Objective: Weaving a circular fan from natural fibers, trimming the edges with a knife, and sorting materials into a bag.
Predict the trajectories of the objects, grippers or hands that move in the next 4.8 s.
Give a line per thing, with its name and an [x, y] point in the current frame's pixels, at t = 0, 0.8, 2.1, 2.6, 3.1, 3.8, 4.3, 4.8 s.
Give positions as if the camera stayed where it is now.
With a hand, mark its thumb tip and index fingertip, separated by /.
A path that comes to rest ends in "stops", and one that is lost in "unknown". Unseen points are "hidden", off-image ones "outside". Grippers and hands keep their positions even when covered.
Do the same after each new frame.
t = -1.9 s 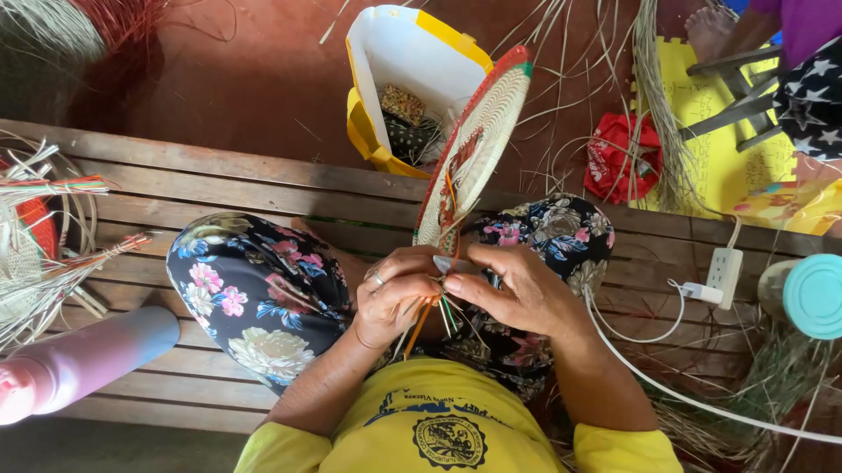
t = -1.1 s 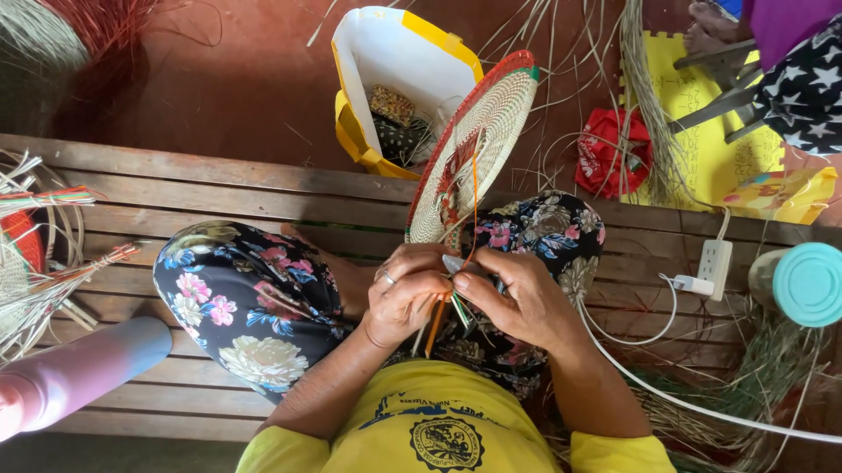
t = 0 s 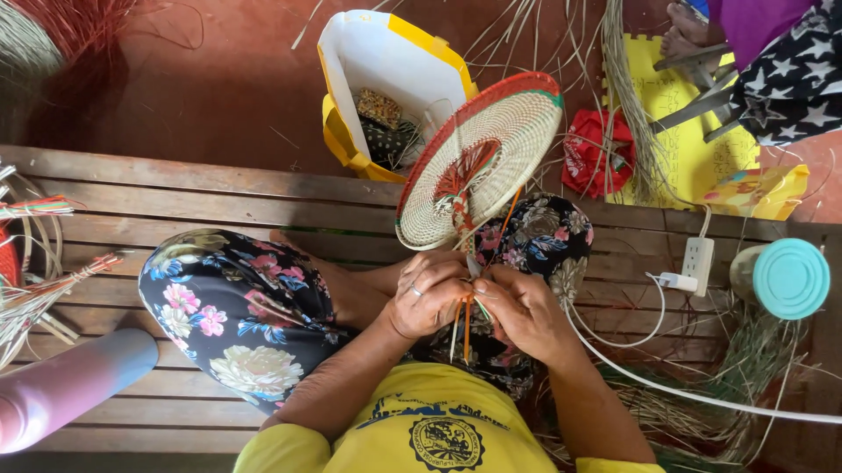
round woven fan with red trim: [474, 168] [482, 178] [378, 203] [383, 239] [381, 235] [387, 231] [410, 233] [420, 236]
folding knife with dark patterned handle: [475, 268] [479, 270] [488, 118] [422, 186] [434, 178] [446, 180] [441, 180] [449, 169]
left hand: [468, 295]/[474, 288] [467, 292]/[476, 284] [311, 171]/[309, 177] [359, 179]/[352, 181] [350, 170]/[355, 151] [300, 170]/[225, 112] [409, 227]/[462, 204] [446, 239]/[472, 227]
right hand: [477, 280]/[486, 314] [483, 285]/[478, 308] [462, 134]/[470, 116] [378, 220]/[377, 197] [388, 183]/[385, 170] [405, 179]/[400, 172] [402, 164]/[428, 193] [411, 150]/[419, 166]

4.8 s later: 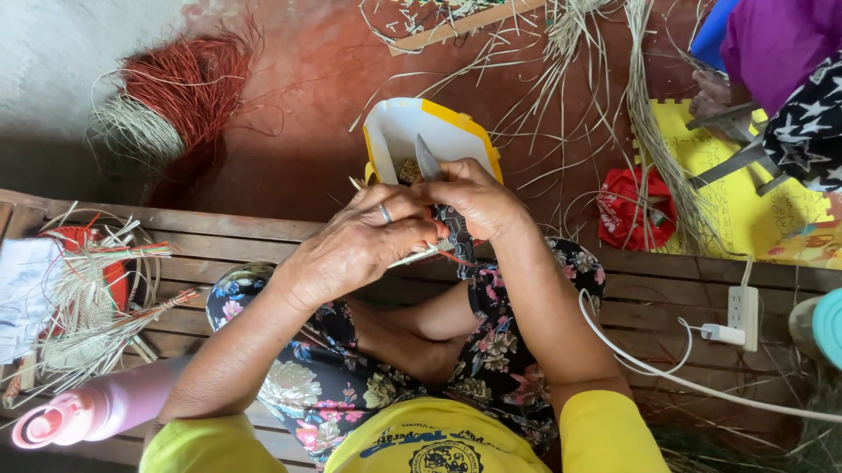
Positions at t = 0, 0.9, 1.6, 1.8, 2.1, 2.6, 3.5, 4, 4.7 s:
round woven fan with red trim: [413, 250] [405, 242] [403, 246] [408, 247] [410, 246] [409, 251] [406, 253] [402, 258] [390, 247]
folding knife with dark patterned handle: [443, 200] [469, 219] [469, 233] [470, 243] [463, 262] [460, 239] [443, 240] [436, 240] [473, 127]
left hand: [426, 245]/[447, 236] [401, 221]/[411, 216] [404, 226]/[414, 226] [412, 227]/[420, 219] [415, 224]/[421, 216] [421, 229]/[428, 224] [422, 239]/[427, 235] [421, 249]/[429, 246] [376, 229]/[380, 223]
right hand: [412, 185]/[418, 198] [473, 228]/[475, 252] [466, 246]/[476, 264] [467, 254]/[472, 271] [457, 268]/[452, 279] [464, 253]/[469, 260] [444, 243]/[463, 262] [434, 248]/[457, 270] [447, 143]/[481, 142]

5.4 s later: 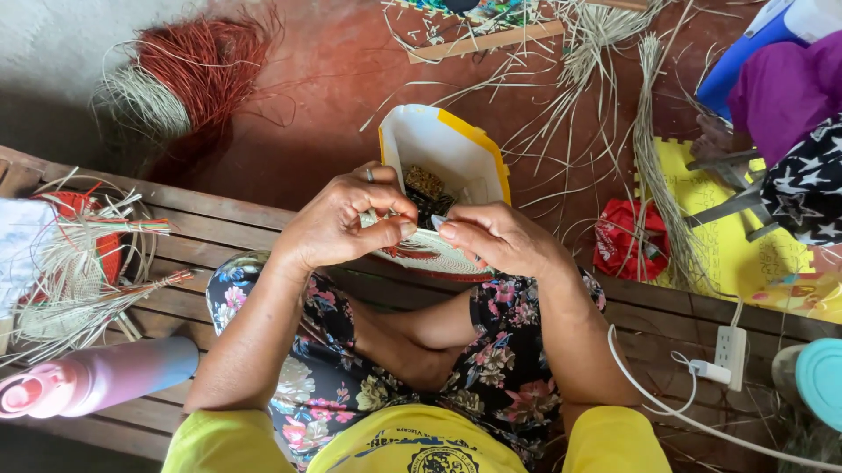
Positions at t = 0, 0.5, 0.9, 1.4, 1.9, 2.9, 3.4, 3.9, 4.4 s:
round woven fan with red trim: [418, 251] [421, 255] [417, 256] [407, 247] [408, 250] [410, 255] [407, 256] [383, 241] [383, 248]
folding knife with dark patterned handle: [442, 223] [447, 241] [444, 247] [514, 238] [461, 217] [460, 230] [451, 244] [467, 208] [421, 188]
left hand: [418, 232]/[420, 226] [421, 238]/[423, 233] [423, 242]/[426, 234] [400, 214]/[404, 208] [405, 220]/[410, 216] [412, 229]/[417, 223] [416, 232]/[419, 223] [391, 167]/[397, 167] [395, 167]/[403, 176]
right hand: [446, 229]/[452, 249] [455, 252]/[455, 270] [454, 261]/[438, 263] [501, 253]/[506, 269] [457, 232]/[458, 243] [456, 243]/[458, 261] [454, 252]/[432, 240] [455, 224]/[467, 238] [417, 202]/[426, 217]

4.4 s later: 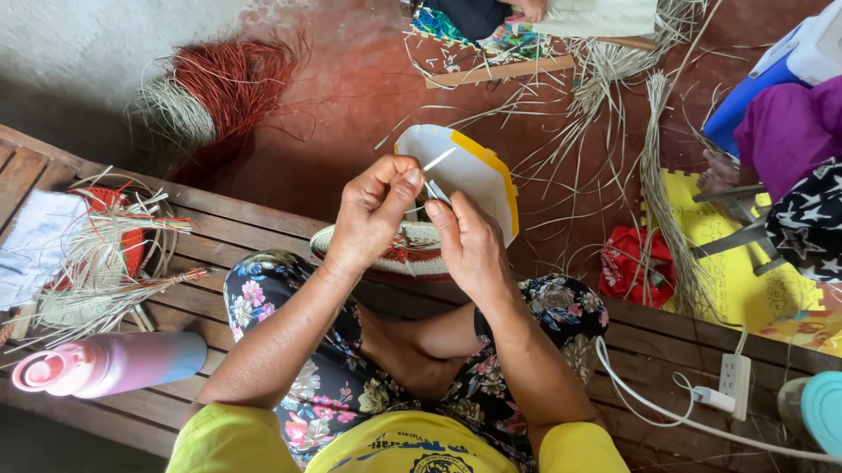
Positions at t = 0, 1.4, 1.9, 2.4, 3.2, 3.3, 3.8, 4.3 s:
round woven fan with red trim: [401, 248] hidden hidden hidden [398, 224] [394, 224] [386, 223] [400, 209]
folding knife with dark patterned handle: [439, 196] [599, 258] [607, 337] hidden hidden hidden hidden hidden
right hand: [435, 208]/[442, 224] [589, 264]/[581, 274] [600, 335]/[598, 350] [585, 374]/[590, 361] [461, 255]/[457, 254] [447, 231]/[446, 222] [424, 209]/[427, 186] [410, 240]/[414, 219]

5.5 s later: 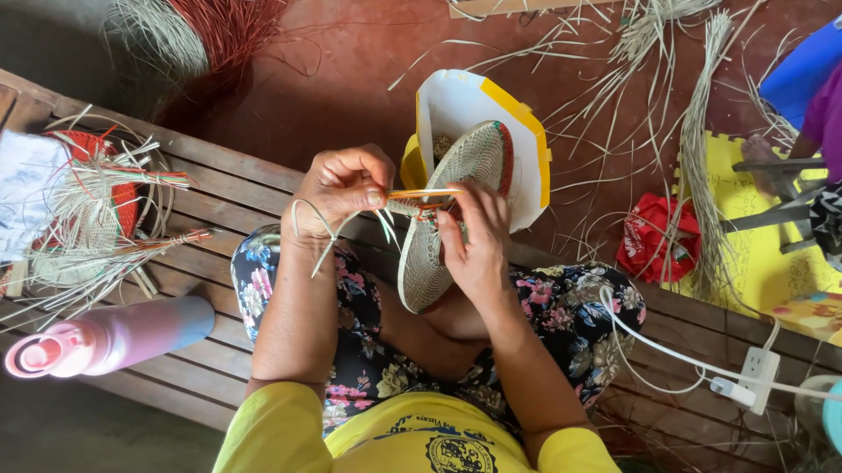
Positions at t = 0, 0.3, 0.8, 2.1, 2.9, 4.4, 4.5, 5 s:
round woven fan with red trim: [450, 210] [458, 210] [470, 214] [501, 218] [451, 202] [459, 192] [459, 193] [388, 157]
folding knife with dark patterned handle: hidden hidden hidden hidden hidden [543, 416] [527, 403] [535, 195]
left hand: [392, 196]/[387, 183] [388, 199]/[382, 185] [390, 194]/[383, 180] [400, 172]/[408, 166] [353, 135]/[361, 139] [345, 118]/[344, 130] [342, 119]/[342, 129] [265, 119]/[279, 129]
right hand: [443, 213]/[447, 188] [436, 215]/[434, 208] [442, 217]/[449, 206] [667, 351]/[667, 346] [599, 389]/[598, 380] [584, 402]/[569, 397] [567, 385]/[551, 382] [551, 174]/[551, 174]

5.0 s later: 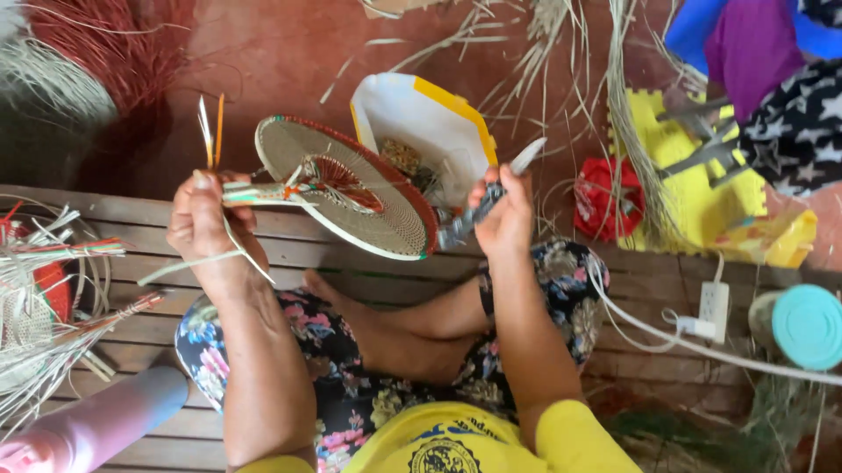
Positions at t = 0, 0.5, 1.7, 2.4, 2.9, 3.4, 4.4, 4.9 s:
round woven fan with red trim: [342, 187] [276, 124] [277, 126] [291, 175] [288, 180] [448, 210] [382, 170] [266, 130]
folding knife with dark patterned handle: [493, 192] [468, 10] [445, 22] [428, 177] [424, 227] [389, 278] [415, 223] [494, 95]
thin pink stick tool: hidden hidden outside [417, 114] [417, 161] [410, 236] [431, 169] [470, 60]
left hand: [201, 176]/[219, 182] [181, 159]/[197, 164] [203, 156]/[215, 160] [191, 173]/[206, 174] [206, 183]/[218, 183] [296, 235]/[304, 221] [252, 212]/[258, 197] [165, 179]/[175, 175]
right hand: [504, 169]/[505, 168] outside [425, 3]/[428, 11] [400, 158]/[397, 167] [388, 209]/[391, 212] [357, 250]/[360, 255] [391, 180]/[398, 179] [475, 72]/[475, 79]

